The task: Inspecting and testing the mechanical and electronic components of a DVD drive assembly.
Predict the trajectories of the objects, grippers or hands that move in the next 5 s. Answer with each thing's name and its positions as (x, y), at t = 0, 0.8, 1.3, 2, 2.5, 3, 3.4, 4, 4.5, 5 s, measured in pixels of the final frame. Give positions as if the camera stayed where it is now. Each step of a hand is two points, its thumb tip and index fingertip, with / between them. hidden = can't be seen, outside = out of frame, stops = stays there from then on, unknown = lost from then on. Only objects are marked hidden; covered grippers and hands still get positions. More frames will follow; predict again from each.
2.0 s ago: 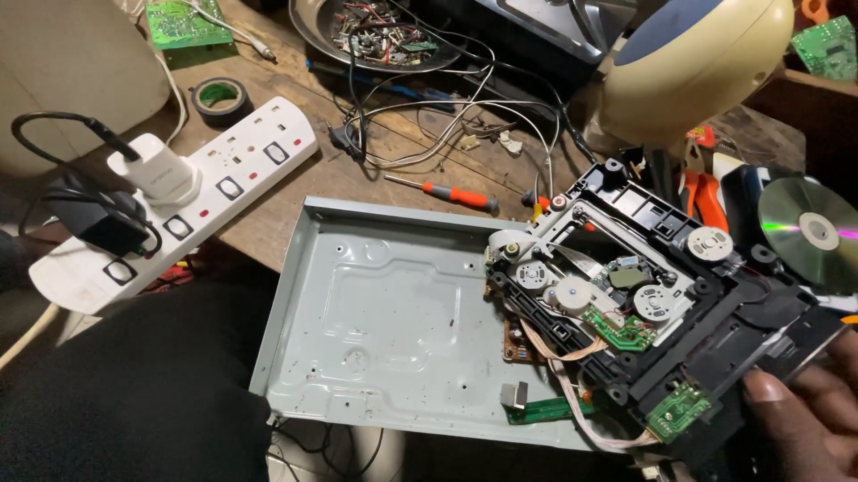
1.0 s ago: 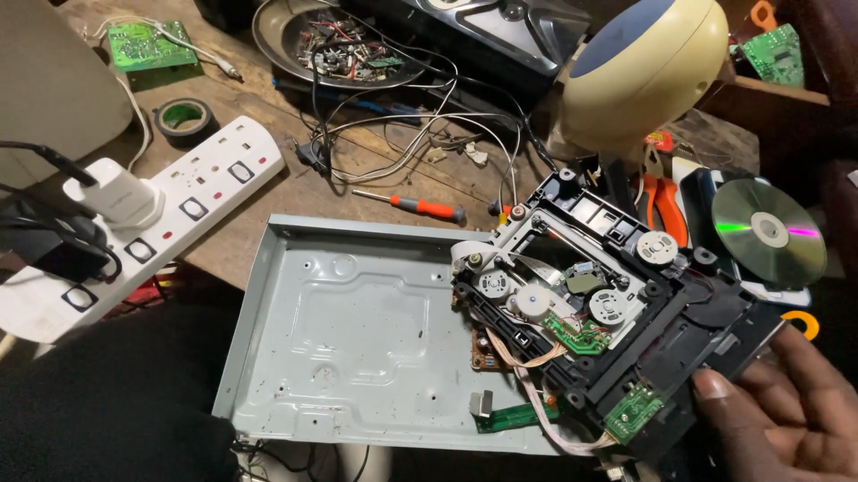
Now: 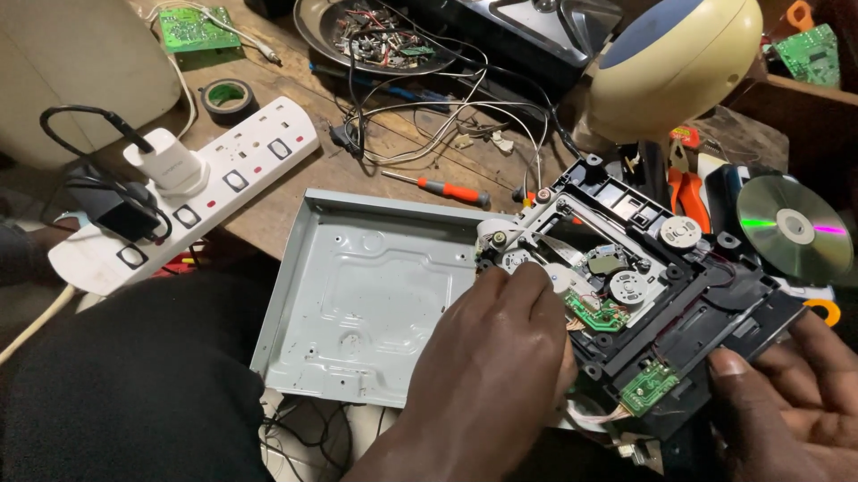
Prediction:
black DVD drive mechanism: (635, 292) (636, 292) (633, 292) (632, 296) (639, 296) (638, 281) (621, 264) (633, 279) (632, 268) (620, 264)
left hand: (558, 342)/(555, 314) (548, 345)/(553, 318) (514, 329)/(542, 314) (552, 339)/(550, 317) (547, 330)/(547, 323) (533, 365)/(528, 361) outside unknown
right hand: (719, 359)/(787, 305) (722, 357)/(785, 301) (722, 356)/(786, 301) (726, 358)/(777, 299) (760, 347)/(807, 299) (755, 342)/(777, 306) (720, 327)/(772, 304) (734, 334)/(777, 302) (747, 322)/(797, 294) (735, 300)/(760, 254)

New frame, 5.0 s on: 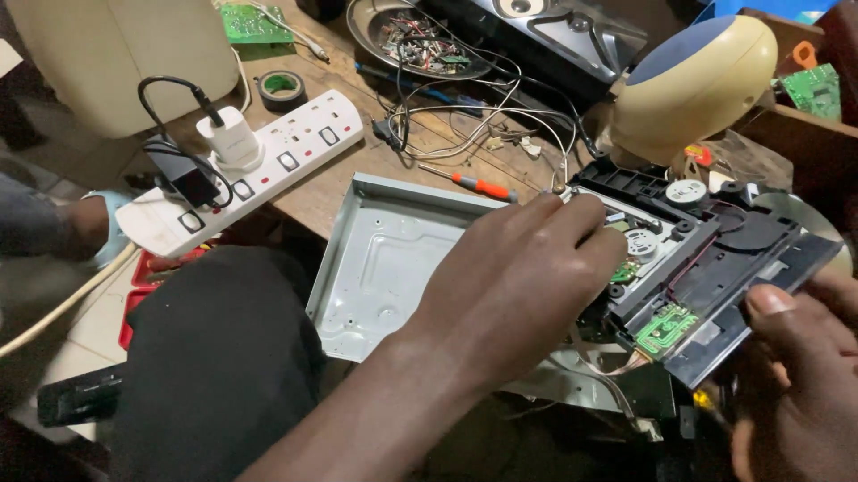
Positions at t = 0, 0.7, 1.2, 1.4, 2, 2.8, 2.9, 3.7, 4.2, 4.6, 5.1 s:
black DVD drive mechanism: (657, 258) (663, 264) (669, 258) (657, 265) (645, 274) (650, 276) (654, 274) (666, 264) (683, 267) (651, 263) (465, 272)
left hand: (565, 261)/(590, 252) (606, 261)/(581, 294) (611, 258)/(600, 280) (570, 244)/(565, 263) (570, 287)/(559, 290) (596, 296)/(562, 303) (589, 299)/(571, 291) (564, 374)/(529, 326) (562, 361)/(558, 330) (540, 347)/(535, 331) (380, 216)/(479, 277)
right hand: (761, 295)/(782, 256) (742, 309)/(798, 290) (742, 311)/(800, 294) (735, 309)/(785, 313) (724, 320)/(767, 315) (720, 335)/(782, 320) (724, 338)/(775, 323) (738, 338)/(808, 334) (769, 342)/(825, 335) (710, 332)/(803, 331) (482, 392)/(478, 350)

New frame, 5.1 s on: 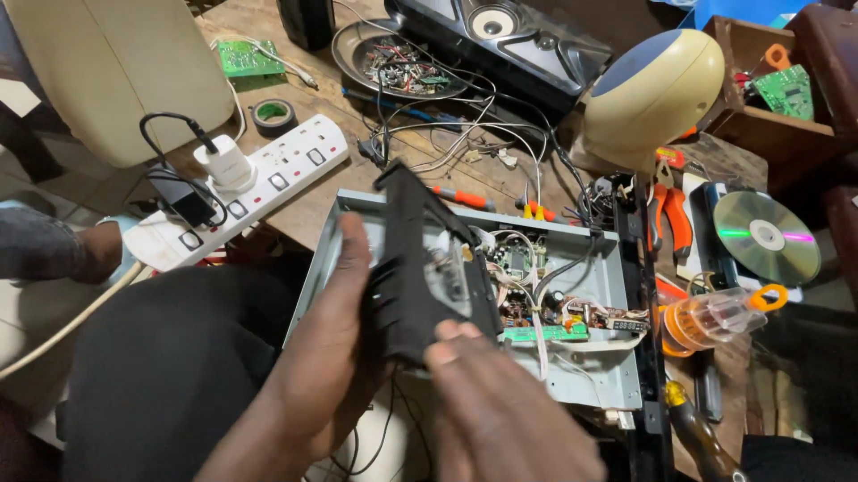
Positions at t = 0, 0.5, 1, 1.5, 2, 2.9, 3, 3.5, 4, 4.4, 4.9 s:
black DVD drive mechanism: (426, 270) (400, 309) (405, 302) (397, 294) (403, 296) (408, 305) (409, 301) (409, 299) (430, 294) (433, 291) (422, 289)
left hand: (351, 223)/(445, 276) (368, 281)/(366, 305) (358, 287)/(380, 280) (341, 265)/(372, 274) (354, 268)/(370, 266) (425, 339)/(382, 263) (446, 377)/(420, 273) (405, 406)/(455, 300) (491, 299)/(492, 243) (507, 284)/(492, 270) (473, 285)/(483, 252)
right hand: (441, 376)/(434, 338) (361, 425)/(349, 397) (386, 406)/(409, 383) (424, 408)/(463, 332) (430, 405)/(450, 353) (442, 412)/(466, 339) (453, 412)/(470, 338) (515, 379)/(520, 343) (609, 321)/(596, 299) (602, 292)/(592, 284) (529, 297)/(498, 235)

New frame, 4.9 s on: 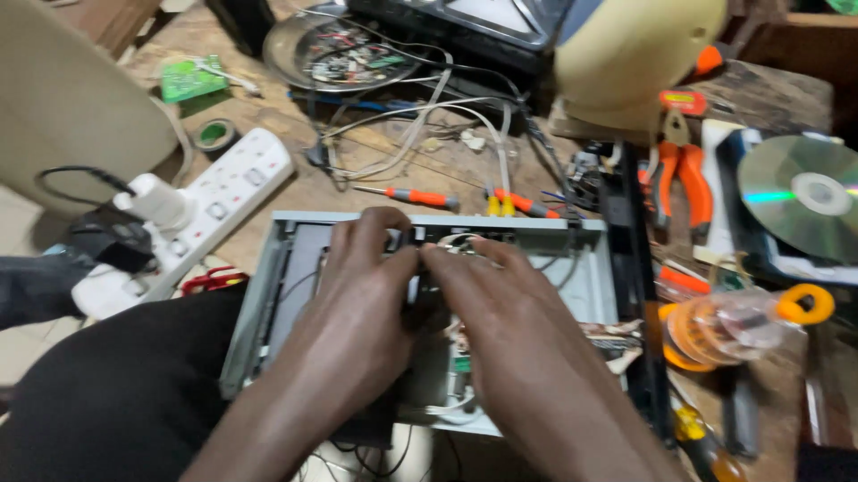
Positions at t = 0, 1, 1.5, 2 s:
left hand: (412, 310)/(422, 268) (420, 337)/(386, 255) (420, 337)/(393, 245) (423, 335)/(401, 242)
right hand: (476, 321)/(427, 250) (473, 319)/(431, 232) (467, 307)/(438, 224) (482, 306)/(456, 218)

